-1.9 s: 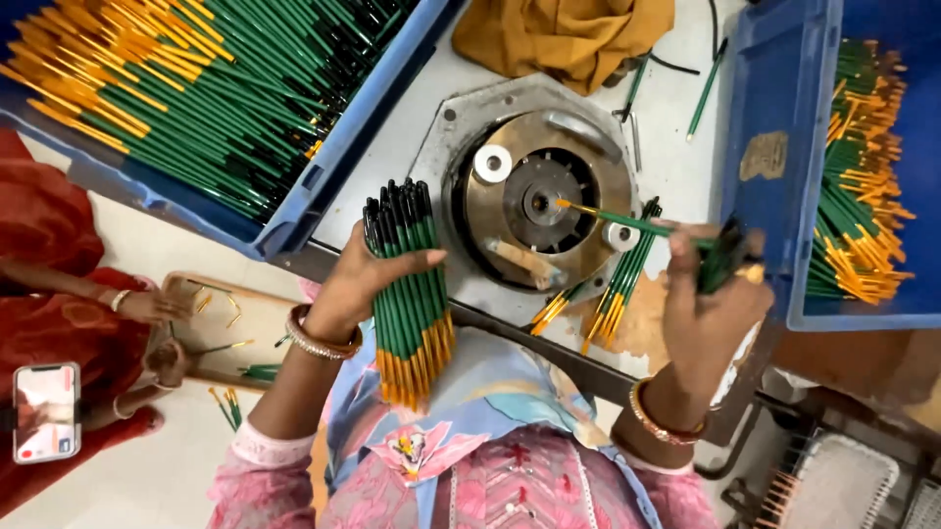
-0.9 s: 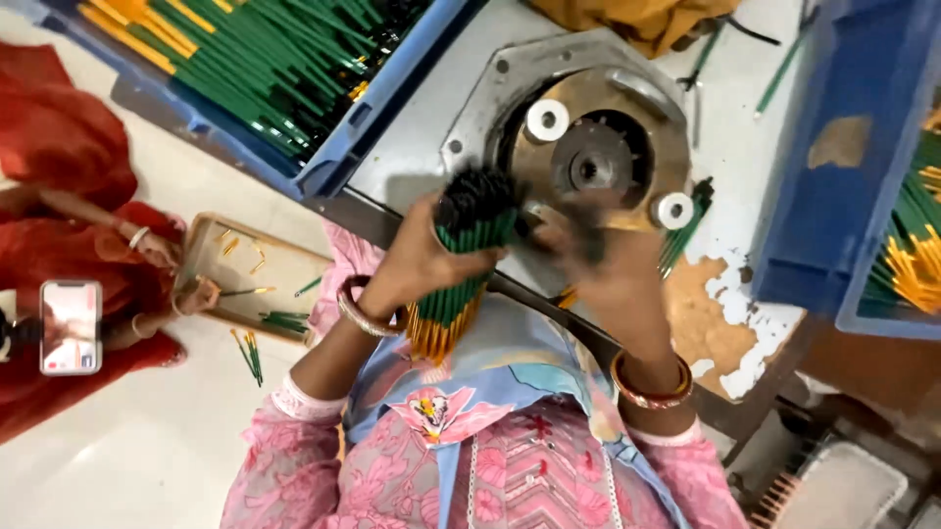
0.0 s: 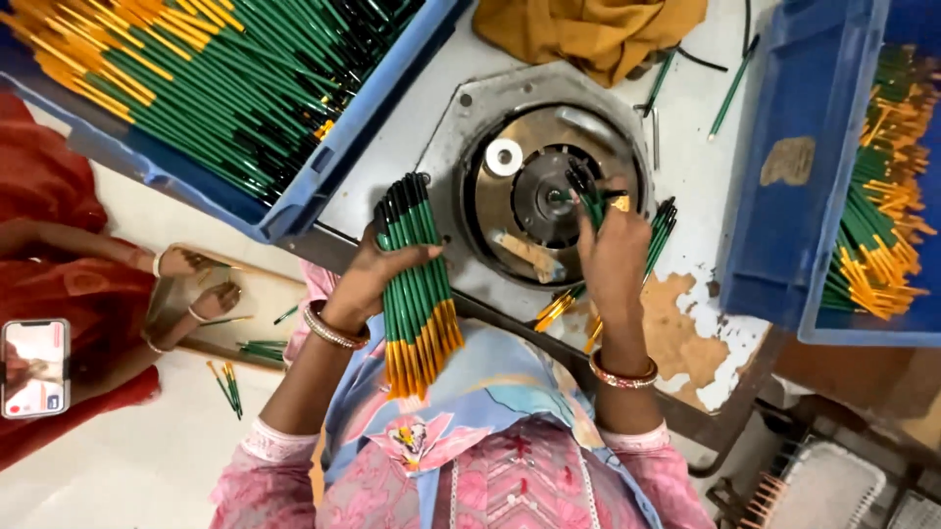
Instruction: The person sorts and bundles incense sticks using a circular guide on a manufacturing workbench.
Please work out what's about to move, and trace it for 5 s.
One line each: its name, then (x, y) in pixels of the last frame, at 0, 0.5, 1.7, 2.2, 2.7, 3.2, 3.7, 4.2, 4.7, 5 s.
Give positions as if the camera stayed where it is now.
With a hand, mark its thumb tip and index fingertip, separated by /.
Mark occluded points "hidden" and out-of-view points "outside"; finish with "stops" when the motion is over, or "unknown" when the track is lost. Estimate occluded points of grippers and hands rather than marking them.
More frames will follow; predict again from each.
large bundle of green paintbrushes: (415, 287) (448, 296) (439, 292) (433, 291) (426, 292) (420, 286) (420, 291) (426, 293) (429, 291) (421, 292)
handful of green paintbrushes: (591, 200) (554, 260) (617, 199) (737, 247) (602, 201) (653, 214) (479, 234) (450, 212) (464, 196) (506, 160)
left hand: (426, 250)/(421, 224) (485, 283)/(481, 245) (467, 263)/(463, 236) (459, 266)/(463, 229) (457, 268)/(453, 238) (445, 262)/(449, 232) (430, 281)/(452, 256) (439, 278)/(449, 240) (445, 275)/(455, 232) (442, 283)/(457, 226)
right hand: (580, 204)/(599, 184) (543, 240)/(549, 231) (597, 195)/(604, 183) (679, 232)/(683, 232) (585, 202)/(608, 204) (587, 201)/(594, 196) (460, 250)/(481, 237) (447, 245)/(462, 228) (462, 230)/(481, 214) (487, 190)/(486, 178)

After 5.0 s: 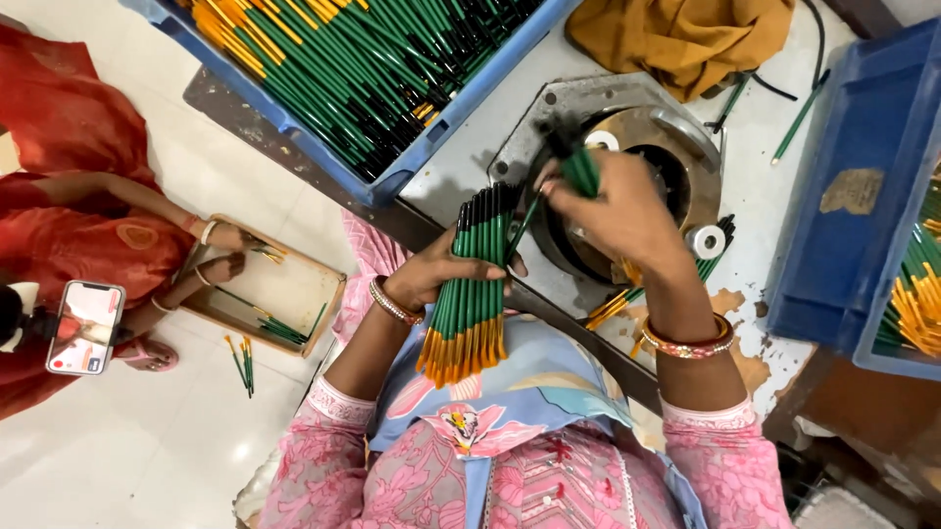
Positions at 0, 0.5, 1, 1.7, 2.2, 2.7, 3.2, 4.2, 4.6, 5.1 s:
large bundle of green paintbrushes: (470, 284) (422, 256) (436, 246) (540, 294) (485, 274) (477, 277) (488, 283) (469, 265) (488, 274) (486, 273)
handful of green paintbrushes: (578, 166) (619, 96) (711, 181) (671, 275) (844, 283) (661, 220) (722, 250) (654, 217) (715, 244) (800, 281)
green brush handle without bristles: (525, 220) (544, 158) (513, 106) stops
left hand: (495, 277)/(514, 225) (437, 233)/(438, 188) (444, 204)/(439, 171) (580, 313)/(598, 253) (513, 238)/(507, 226) (504, 255)/(498, 234) (529, 274)/(523, 230) (495, 234)/(491, 224) (521, 267)/(517, 240) (508, 237)/(507, 231)
right hand: (555, 192)/(554, 182) (600, 103)/(611, 126) (657, 158)/(650, 155) (627, 275)/(639, 269) (783, 244)/(775, 261) (653, 233)/(672, 243) (651, 227)/(652, 220) (641, 217)/(662, 218) (640, 223)/(647, 218) (747, 233)/(758, 240)

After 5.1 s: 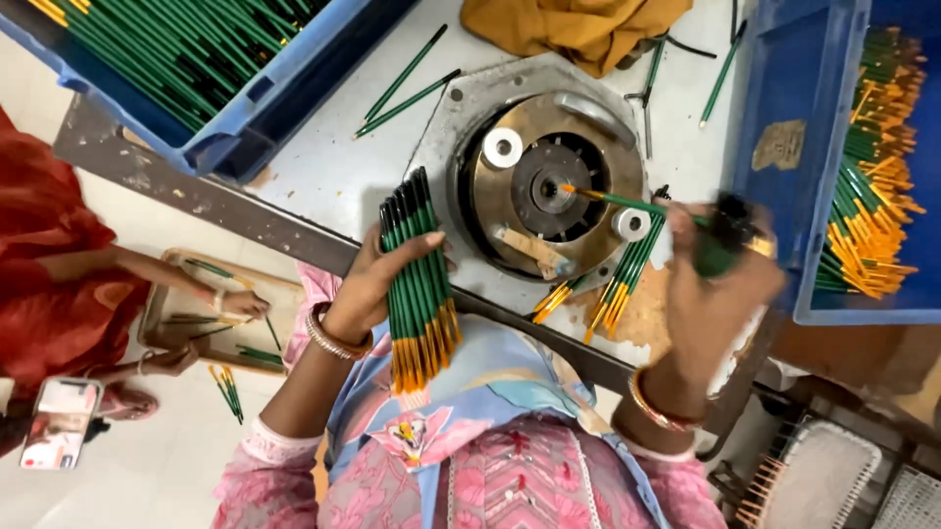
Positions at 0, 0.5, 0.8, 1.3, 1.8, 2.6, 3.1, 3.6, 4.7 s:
large bundle of green paintbrushes: (418, 279) (410, 279) (418, 285) (416, 286) (408, 280) (406, 272) (389, 271) (399, 288) (406, 272)
handful of green paintbrushes: (720, 240) (586, 197) (611, 206) (715, 222) (582, 198) (731, 199) (585, 201) (578, 224) (570, 196)
left hand: (432, 239)/(434, 232) (428, 248)/(424, 239) (442, 264)/(440, 248) (430, 237)/(432, 230) (423, 247)/(419, 229) (442, 256)/(432, 239) (412, 238)/(407, 233) (429, 281)/(424, 266) (428, 251)/(425, 235)
right hand: (662, 198)/(677, 203) (572, 200)/(594, 182) (568, 202)/(589, 205) (651, 197)/(664, 196) (572, 210)/(593, 181) (655, 202)/(670, 201) (578, 210)/(600, 180) (563, 228)/(577, 199) (564, 209)/(590, 174)

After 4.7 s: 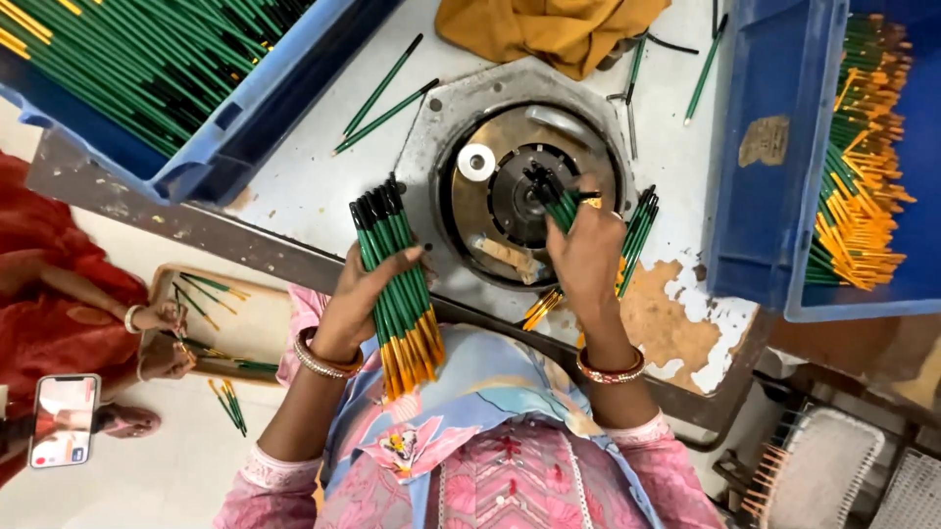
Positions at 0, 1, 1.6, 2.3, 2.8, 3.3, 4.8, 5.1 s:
large bundle of green paintbrushes: (396, 285) (405, 295) (375, 284) (313, 238) (293, 237) (272, 237) (461, 249) (464, 275)
handful of green paintbrushes: (556, 201) (573, 214) (562, 197) (765, 241) hidden hidden hidden hidden
left hand: (416, 263)/(413, 246) (425, 268)/(425, 238) (382, 264)/(387, 242) (312, 264)/(331, 234) unknown
right hand: (551, 214)/(575, 178) (571, 223)/(590, 208) (553, 203)/(577, 176) (774, 258)/(777, 242) (778, 132)/(820, 59) (778, 165)/(793, 104) (824, 222)/(810, 217) (514, 248)/(524, 219)

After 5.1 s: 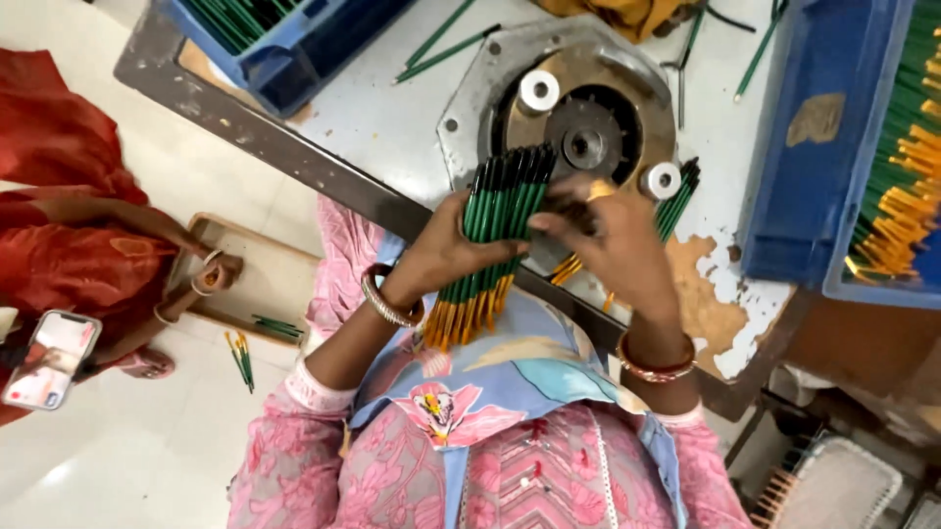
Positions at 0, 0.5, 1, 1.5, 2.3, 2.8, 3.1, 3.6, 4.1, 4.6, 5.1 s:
large bundle of green paintbrushes: (488, 242) (456, 228) (438, 256) (452, 253) (451, 249) (439, 248) (468, 251) (441, 243) (434, 236) (482, 221) (470, 261)
small bunch of green paintbrushes: hidden (697, 155) (623, 162) (634, 156) (649, 175) (627, 165) (658, 197) (797, 210) (642, 158) (647, 171) (604, 222)
left hand: (522, 252)/(519, 220) (493, 218)/(478, 203) (466, 232)/(464, 207) (479, 239)/(476, 224) (475, 222)/(476, 203) (465, 227)/(464, 215) (503, 254)/(497, 223) (470, 218)/(464, 209) (468, 220)/(456, 218) (504, 252)/(492, 212) (497, 287)/(504, 243)
right hand: (544, 219)/(559, 191) (737, 153)/(738, 154) (630, 160)/(630, 160) (612, 158)/(610, 156) (665, 184)/(671, 182) (622, 158)/(631, 156) (628, 187)/(614, 182) (749, 170)/(741, 179) (624, 151)/(635, 162) (584, 189)/(590, 197) (552, 222)/(562, 228)

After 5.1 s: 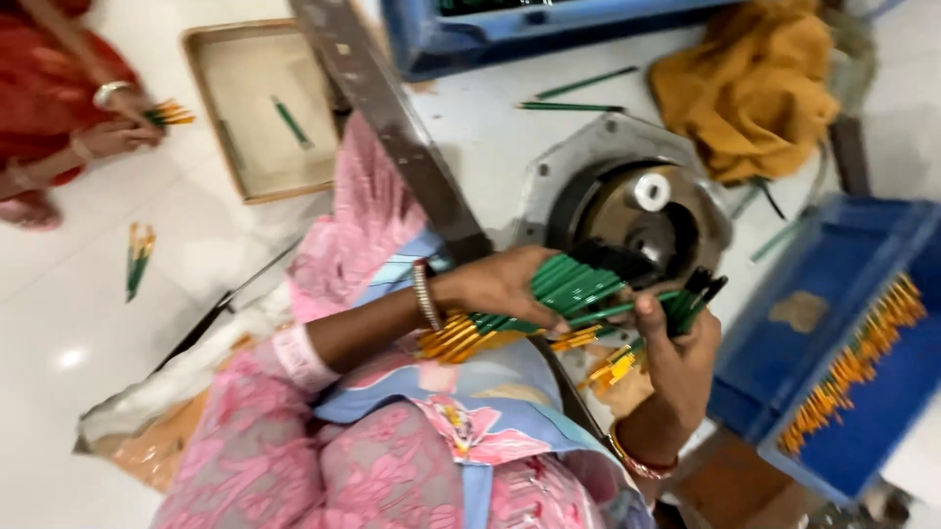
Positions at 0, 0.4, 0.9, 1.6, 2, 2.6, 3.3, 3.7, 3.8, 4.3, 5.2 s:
large bundle of green paintbrushes: (537, 301) (536, 259) (520, 258) (474, 259) (399, 279) (393, 277) (392, 272) (386, 267) (383, 263) (364, 271) (402, 267)
small bunch of green paintbrushes: (676, 316) (860, 332) (680, 265) (735, 288) (537, 242) (515, 251) (514, 247) (510, 235) (516, 230) (507, 227) (518, 231)
left hand: (561, 336)/(571, 296) (573, 266)/(565, 250) (547, 255)/(543, 239) (499, 249)/(496, 232) (419, 252)/(411, 241) (417, 253)/(411, 237) (417, 249)/(411, 226) (403, 240)/(396, 225) (396, 237)/(393, 226) (384, 244)/(376, 231) (428, 254)/(422, 234)
right hand: (632, 298)/(628, 304) (828, 311)/(811, 322) (668, 257)/(694, 251) (714, 274)/(699, 269) (544, 191)/(533, 201) (522, 200)/(514, 208) (520, 197)/(515, 206) (511, 189)/(504, 195) (520, 183)/(511, 191) (512, 178)/(503, 189) (520, 182)/(511, 195)

